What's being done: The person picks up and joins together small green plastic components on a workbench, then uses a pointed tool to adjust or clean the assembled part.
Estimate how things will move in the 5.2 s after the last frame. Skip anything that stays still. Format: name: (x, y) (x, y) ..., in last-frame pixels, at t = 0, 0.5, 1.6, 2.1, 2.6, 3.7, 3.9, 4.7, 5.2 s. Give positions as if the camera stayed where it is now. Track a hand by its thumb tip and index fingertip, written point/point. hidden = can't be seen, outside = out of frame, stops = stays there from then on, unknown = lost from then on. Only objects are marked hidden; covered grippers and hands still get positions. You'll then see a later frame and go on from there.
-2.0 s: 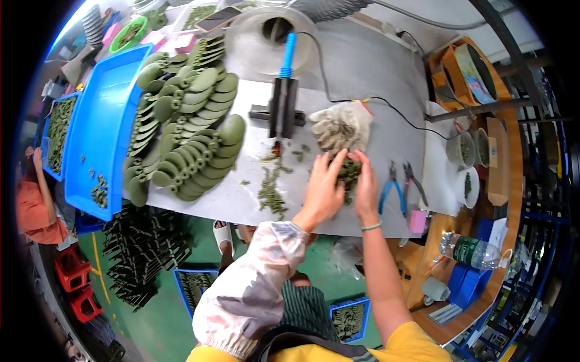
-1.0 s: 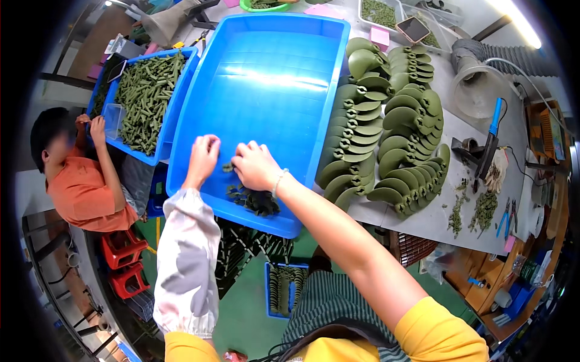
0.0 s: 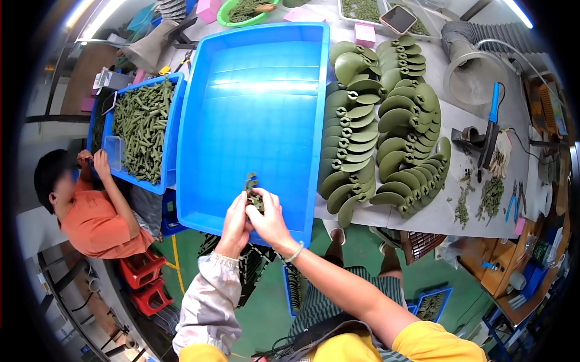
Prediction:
handful of small green plastic pieces: (255, 196) (264, 197) (504, 224) (506, 222) (502, 210) hidden hidden hidden hidden
few small green plastic pieces: hidden (271, 208) (271, 208) (271, 208) (271, 208) (271, 208) (271, 208) (271, 208) (258, 221)
left hand: (242, 192)/(253, 191) (242, 193)/(258, 187) (488, 198)/(493, 199) (484, 197)/(488, 206) (481, 191)/(484, 205) (495, 232)/(499, 218) (423, 230)/(423, 231) (219, 203)/(218, 197) (258, 207)/(262, 211)
right hand: (247, 205)/(255, 190) (246, 195)/(248, 188) (499, 210)/(500, 213) (501, 209)/(497, 204) (500, 207)/(497, 200) (514, 203)/(510, 197) (503, 226)/(499, 223) (264, 191)/(261, 186) (267, 225)/(267, 213)

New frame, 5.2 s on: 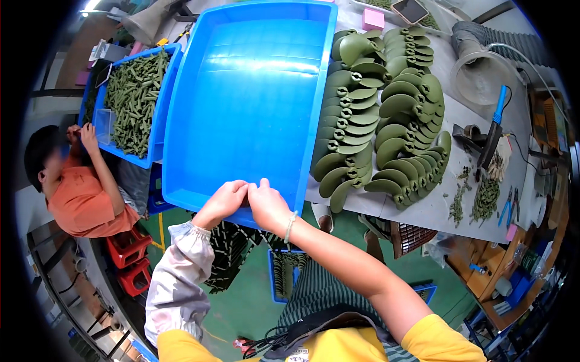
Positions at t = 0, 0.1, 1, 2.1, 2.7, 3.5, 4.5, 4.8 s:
few small green plastic pieces: (246, 199) (248, 193) (216, 224) (475, 205) (467, 197) hidden hidden hidden
brown plastic stool: (412, 238) (412, 238) (412, 238) (396, 240) (383, 245) hidden hidden hidden
left hand: (248, 185)/(252, 190) (250, 178)/(258, 189) (194, 200)/(201, 209) (446, 185)/(442, 189) (442, 199)/(450, 188) (440, 200)/(450, 183) (451, 194)/(446, 190) (450, 192)/(447, 190)
right hand: (256, 205)/(257, 193) (250, 201)/(254, 191) (252, 184)/(253, 179) (427, 212)/(434, 210) (407, 229)/(410, 223) (460, 217)/(466, 208) (451, 201)/(456, 196) (451, 200)/(457, 194)

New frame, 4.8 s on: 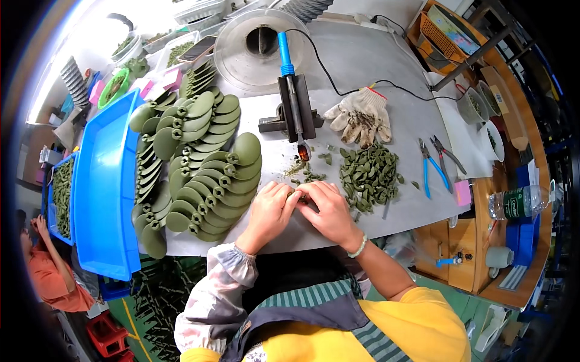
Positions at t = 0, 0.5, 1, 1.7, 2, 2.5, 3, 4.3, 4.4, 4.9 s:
left hand: (297, 196)/(293, 196) (283, 191)/(294, 182) (294, 212)/(299, 206) (279, 225)/(273, 204) (274, 223)/(274, 211) (289, 235)/(292, 225) (286, 230)/(289, 220) (277, 214)/(275, 196) (278, 216)/(276, 207) (272, 207)/(272, 196)
right hand: (299, 205)/(302, 193) (287, 209)/(287, 188) (303, 221)/(300, 207) (315, 220)/(310, 210) (293, 224)/(289, 205) (298, 234)/(298, 229) (298, 225)/(295, 225) (291, 217)/(287, 202) (287, 223)/(281, 204) (307, 222)/(300, 214)

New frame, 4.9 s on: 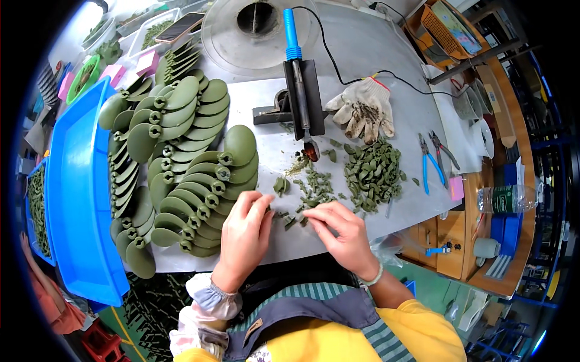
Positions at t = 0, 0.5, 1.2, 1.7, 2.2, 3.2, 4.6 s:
green plastic propeller: (186, 245) (186, 245) (186, 245) (186, 245) (186, 245) (186, 245) (295, 210)
small green plastic piece: hidden hidden hidden hidden (311, 216) (289, 250) (329, 171)
left hand: (271, 212)/(272, 201) (286, 200)/(282, 187) (289, 231)/(294, 219) (289, 218)/(294, 212) (291, 219)/(289, 200) (169, 256)/(150, 232) (266, 226)/(258, 207)
right hand: (311, 227)/(303, 218) (306, 221)/(307, 206) (303, 240)/(302, 233) (326, 212)/(324, 204) (319, 223)/(312, 209) (297, 253)/(289, 244) (338, 178)/(336, 168)

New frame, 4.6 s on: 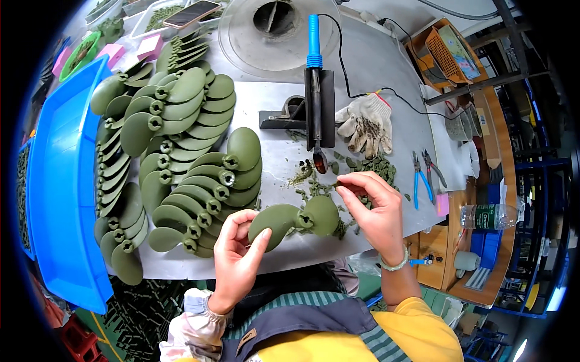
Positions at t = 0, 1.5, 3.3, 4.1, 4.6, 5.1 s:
green plastic propeller: (301, 220) (303, 204) hidden hidden (305, 200) (289, 267)
small green plastic piece: (336, 184) (322, 165) (322, 164) (314, 188) (312, 189) hidden
left hand: (268, 235)/(260, 215) (276, 218)/(267, 196) unknown
right hand: (344, 191)/(343, 181) (329, 171)/(332, 161) (329, 171)/(333, 163) (327, 194)/(326, 181) (324, 197)/(324, 186) (347, 226)/(350, 223)

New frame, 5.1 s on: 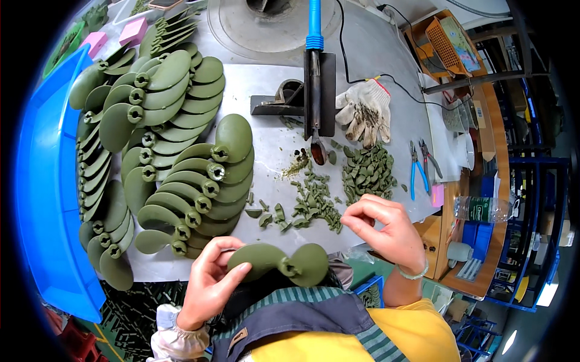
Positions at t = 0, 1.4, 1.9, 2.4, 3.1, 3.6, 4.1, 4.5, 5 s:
green plastic propeller: (285, 265) (226, 286) (184, 262) (177, 262) stops
pair of green plastic propellers: (180, 241) (180, 241) (180, 241) (179, 232) (167, 249) (268, 274) (299, 229) (298, 218) (298, 213)
small green plastic piece: hidden (313, 246) (255, 297) (225, 301) (206, 290) (343, 214) (333, 168) (321, 157) (319, 155)
left hand: (250, 269)/(245, 245) (191, 290)/(187, 274) (155, 270)/(146, 251) (150, 236)/(142, 203) (128, 243)/(131, 219) (218, 281)/(209, 250) (262, 242)/(256, 214) (263, 238)/(252, 210) (263, 234)/(252, 206)
right hand: (346, 221)/(349, 218) (318, 251)/(313, 241) (263, 299)/(252, 291) (234, 304)/(223, 299) (214, 294)/(201, 283) (348, 220)/(344, 207) (340, 176)/(340, 163) (329, 164)/(330, 154) (329, 161)/(329, 150)

